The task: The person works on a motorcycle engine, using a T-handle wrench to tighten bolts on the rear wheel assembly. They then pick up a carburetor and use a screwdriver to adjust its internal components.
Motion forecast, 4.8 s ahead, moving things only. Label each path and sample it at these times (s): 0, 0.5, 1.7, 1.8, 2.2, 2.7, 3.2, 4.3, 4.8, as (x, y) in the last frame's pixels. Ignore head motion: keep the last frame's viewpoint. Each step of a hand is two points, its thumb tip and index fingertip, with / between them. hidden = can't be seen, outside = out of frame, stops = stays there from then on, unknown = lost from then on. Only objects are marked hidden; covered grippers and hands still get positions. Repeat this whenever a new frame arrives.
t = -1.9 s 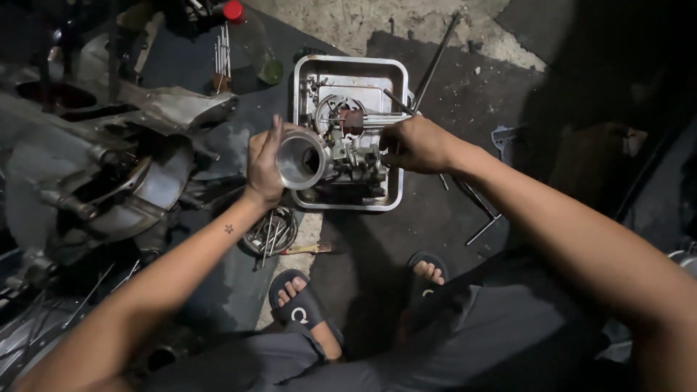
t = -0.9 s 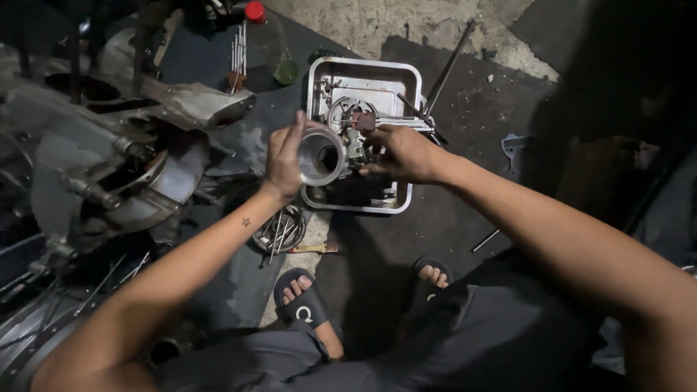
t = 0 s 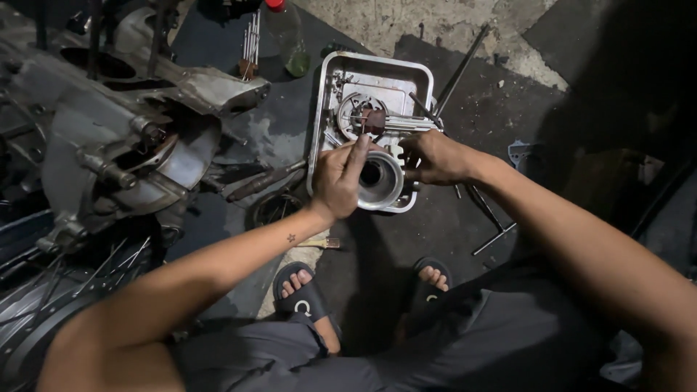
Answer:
cylinder head with carburetor and silver intake funnel: (381, 176) (383, 182) (389, 183) (389, 183) (387, 182) (379, 175) (361, 148) (375, 133) (342, 147)
left hand: (366, 142)/(387, 157) (369, 148)/(390, 161) (378, 155)/(396, 167) (378, 155)/(397, 167) (374, 153)/(395, 166) (368, 144)/(386, 158) (331, 103)/(359, 122) (371, 140)/(364, 84) (322, 117)/(303, 86)
right hand: (400, 176)/(407, 165) (405, 174)/(411, 166) (407, 184)/(410, 160) (409, 190)/(410, 158) (405, 181)/(414, 163) (403, 167)/(406, 156) (379, 128)/(374, 121) (398, 108)/(391, 108) (398, 179)/(397, 171)

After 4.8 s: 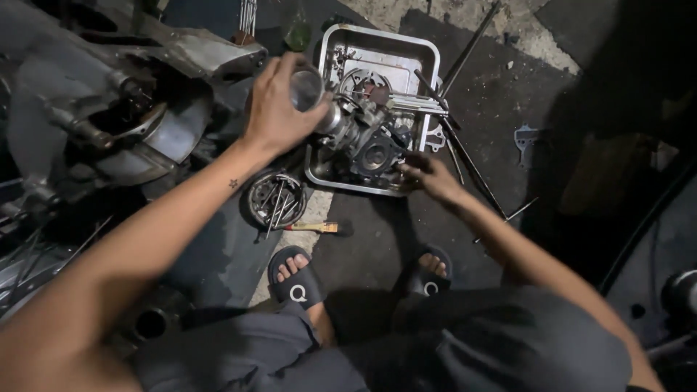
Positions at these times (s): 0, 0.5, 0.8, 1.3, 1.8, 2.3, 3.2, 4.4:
cylinder head with carburetor and silver intake funnel: (348, 131) (347, 130) (350, 130) (363, 131) (354, 137) (352, 141) (344, 157) (351, 155)
left hand: (328, 97)/(309, 63) (321, 96)/(302, 68) (310, 95)/(288, 70) (313, 97)/(295, 96) (304, 102)/(286, 101) (301, 111)/(284, 108) (285, 138)/(269, 133) (367, 176)/(382, 152)
right hand: (406, 166)/(404, 158) (397, 160)/(400, 151) (415, 153)/(417, 144) (430, 127)/(436, 128) (423, 134)/(424, 134) (421, 140)/(423, 137) (416, 149)/(418, 137) (422, 153)/(428, 142)

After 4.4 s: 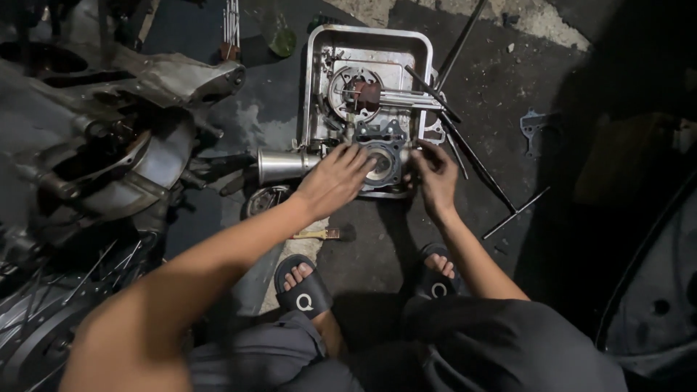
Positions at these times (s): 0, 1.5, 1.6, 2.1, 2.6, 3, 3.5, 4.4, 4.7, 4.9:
cylinder head with carburetor and silver intake funnel: (342, 163) (344, 143) (343, 143) (343, 142) (342, 141) (343, 141) (343, 145) (348, 154) stops
left hand: (359, 184)/(371, 159) (368, 175)/(370, 102) (369, 172)/(369, 101) (372, 170)/(368, 101) (369, 168)/(367, 99) (372, 170)/(367, 100) (371, 172)/(367, 101) (363, 148)/(369, 110) (361, 141)/(369, 110) (358, 143)/(366, 112)
right hand: (414, 155)/(420, 144) (406, 148)/(404, 164) (405, 148)/(403, 164) (399, 147)/(398, 156) (400, 147)/(397, 155) (401, 144)/(395, 157) (402, 148)/(397, 163) (403, 150)/(393, 149) stops

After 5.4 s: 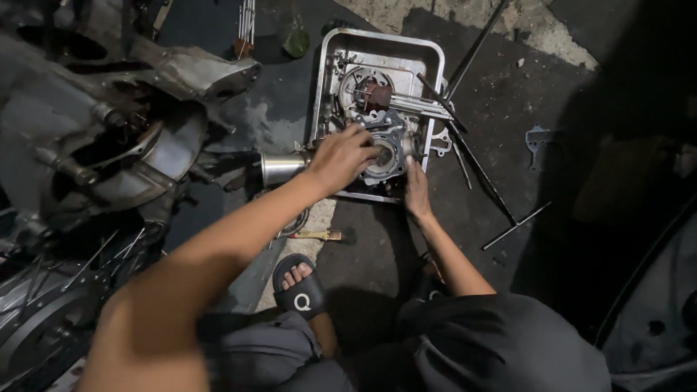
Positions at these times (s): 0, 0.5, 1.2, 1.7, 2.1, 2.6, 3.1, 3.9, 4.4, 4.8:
cylinder head with carburetor and silver intake funnel: (351, 161) (344, 159) (344, 159) (347, 156) (335, 156) (331, 151) (335, 150) (335, 161) stops
clear plastic bottle with red cap: (293, 26) (293, 26) (293, 26) (293, 26) (293, 26) (293, 26) (293, 26) (390, 93) (413, 167) (414, 166)
left hand: (370, 159)/(372, 156) (372, 186)/(381, 155) (386, 192)/(396, 149) (353, 191)/(370, 168) (282, 191)/(294, 156) (270, 172)/(274, 141) (290, 165)/(276, 143) (283, 180)/(273, 158) (276, 179)/(272, 161) (290, 168)/(289, 149)
right hand: (409, 161)/(398, 161) (409, 162)/(397, 163) (409, 163)/(400, 161) (406, 160)/(397, 158) (399, 158)/(394, 166) (400, 147)/(410, 135) (272, 16)/outside (363, 113)/(358, 46) (407, 186)/(420, 163) (397, 186)/(416, 159)

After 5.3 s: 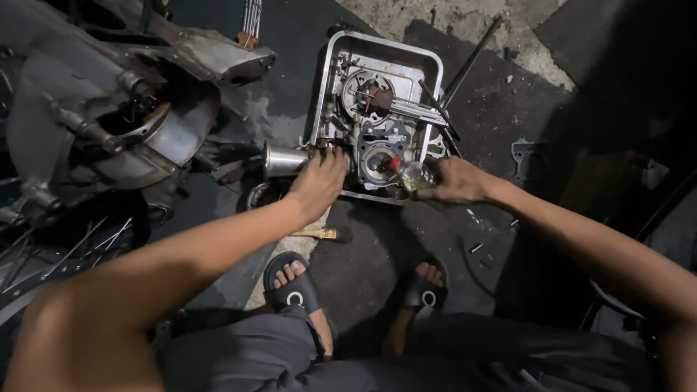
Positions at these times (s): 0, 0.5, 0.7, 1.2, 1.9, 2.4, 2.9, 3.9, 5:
clear plastic bottle with red cap: (419, 176) (445, 151) (499, 121) (513, 83) (501, 84) stops
small paintbrush with red-tipped wooden handle: (319, 233) (319, 233) (319, 233) (319, 233) (319, 233) (309, 230) (312, 238) (471, 91) (423, 129)
left hand: (331, 186)/(345, 156) (354, 188)/(372, 169) (355, 189)/(375, 168) (319, 176)/(334, 136) (310, 176)/(310, 136) (300, 175)/(309, 141) (281, 170)/(302, 133) (284, 179)/(297, 140) (287, 179)/(305, 137)
right hand: (415, 198)/(429, 177) (446, 171)/(451, 132) (487, 127)/(508, 99) (505, 79)/(537, 66) (499, 68)/(547, 32) (324, 239)/(327, 236) (328, 237)/(335, 241) (462, 93)/(464, 95) (416, 139)/(419, 131)

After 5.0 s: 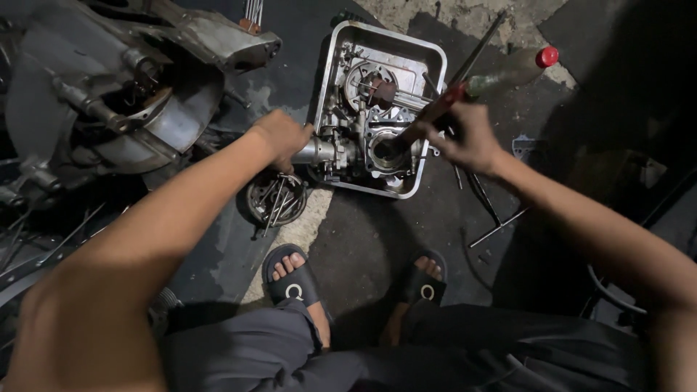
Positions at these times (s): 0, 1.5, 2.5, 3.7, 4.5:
small paintbrush with red-tipped wooden handle: (427, 118) (408, 152) (399, 153) (407, 166) (402, 161)
right hand: (422, 126)/(424, 118) (410, 160)/(404, 156) (404, 164)/(397, 156) (417, 182)/(414, 173) (415, 177)/(401, 162)

